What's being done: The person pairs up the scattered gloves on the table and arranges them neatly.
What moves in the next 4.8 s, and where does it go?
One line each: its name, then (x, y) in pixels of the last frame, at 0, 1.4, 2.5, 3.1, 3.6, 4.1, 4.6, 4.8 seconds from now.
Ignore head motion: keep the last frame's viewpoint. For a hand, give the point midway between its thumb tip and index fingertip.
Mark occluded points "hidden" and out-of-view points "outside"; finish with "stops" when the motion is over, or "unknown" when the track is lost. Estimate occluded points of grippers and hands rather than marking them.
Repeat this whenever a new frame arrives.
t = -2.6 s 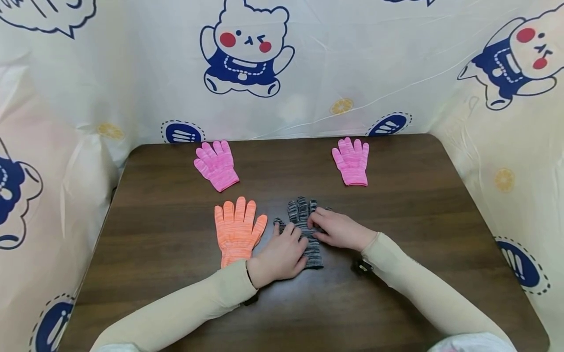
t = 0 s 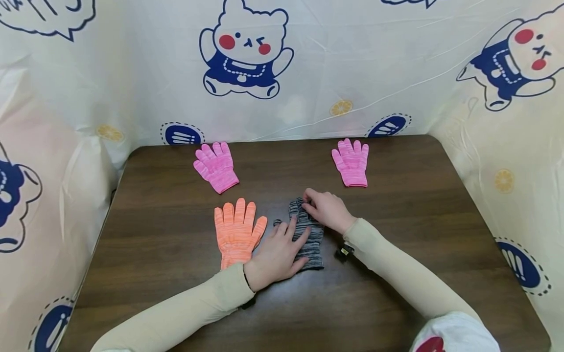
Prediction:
right hand: (296, 205) (296, 201) (287, 212) (305, 203) (306, 204) (312, 203) (317, 216) (315, 214)

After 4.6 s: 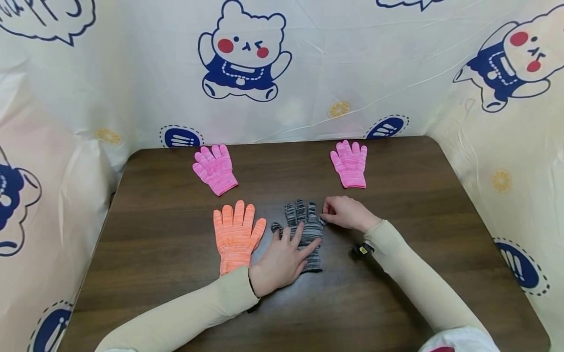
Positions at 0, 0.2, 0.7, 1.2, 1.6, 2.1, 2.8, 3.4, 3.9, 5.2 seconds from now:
right hand: (316, 217) (314, 215) (314, 213) (314, 215) (317, 212) (312, 210) (311, 215) (313, 215) (312, 214) (302, 208)

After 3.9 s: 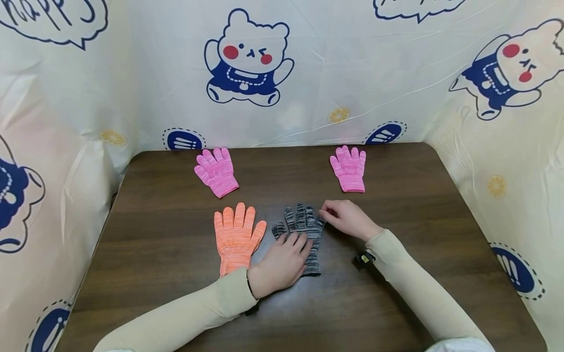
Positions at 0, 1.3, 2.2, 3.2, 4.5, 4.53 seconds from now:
pink knit glove: (218, 173) (218, 173) (218, 173) (225, 171) (292, 176) (294, 176)
right hand: (312, 216) (302, 210) (267, 191) (230, 187) (295, 191) (297, 192)

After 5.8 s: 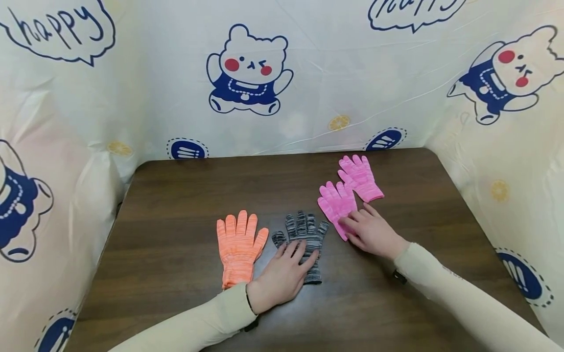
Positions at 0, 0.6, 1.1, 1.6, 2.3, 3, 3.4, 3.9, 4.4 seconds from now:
pink knit glove: (339, 208) (353, 232) (352, 239) (352, 242) (349, 245) (352, 245) (354, 249) stops
left hand: (306, 264) (306, 264) (306, 263) (305, 263) (305, 264) (313, 242) (337, 207) (360, 208) (354, 208)
right hand: (335, 231) (341, 255) (346, 251) (345, 255) (340, 260) stops

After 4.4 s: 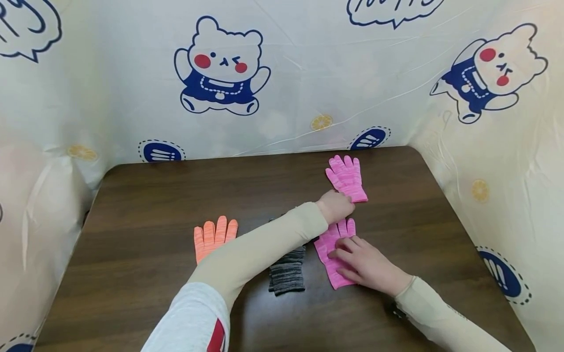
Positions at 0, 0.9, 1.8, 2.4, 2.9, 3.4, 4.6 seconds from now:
pink knit glove: (346, 179) (346, 190) (346, 218) (346, 222) (346, 224) (348, 227) (340, 243)
left hand: (338, 211) (348, 202) (343, 236) (343, 236) (338, 244) (327, 230) (311, 245)
right hand: (326, 265) (326, 266) (328, 260) (354, 234) (348, 229) (350, 229) (348, 244)

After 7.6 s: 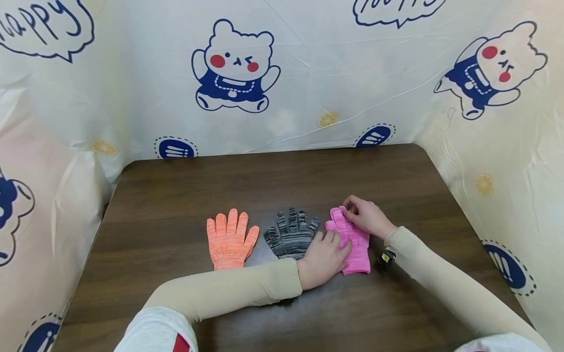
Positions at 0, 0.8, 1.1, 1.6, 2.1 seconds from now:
right hand: (336, 212) (350, 210) (351, 212) (351, 208) (359, 215)

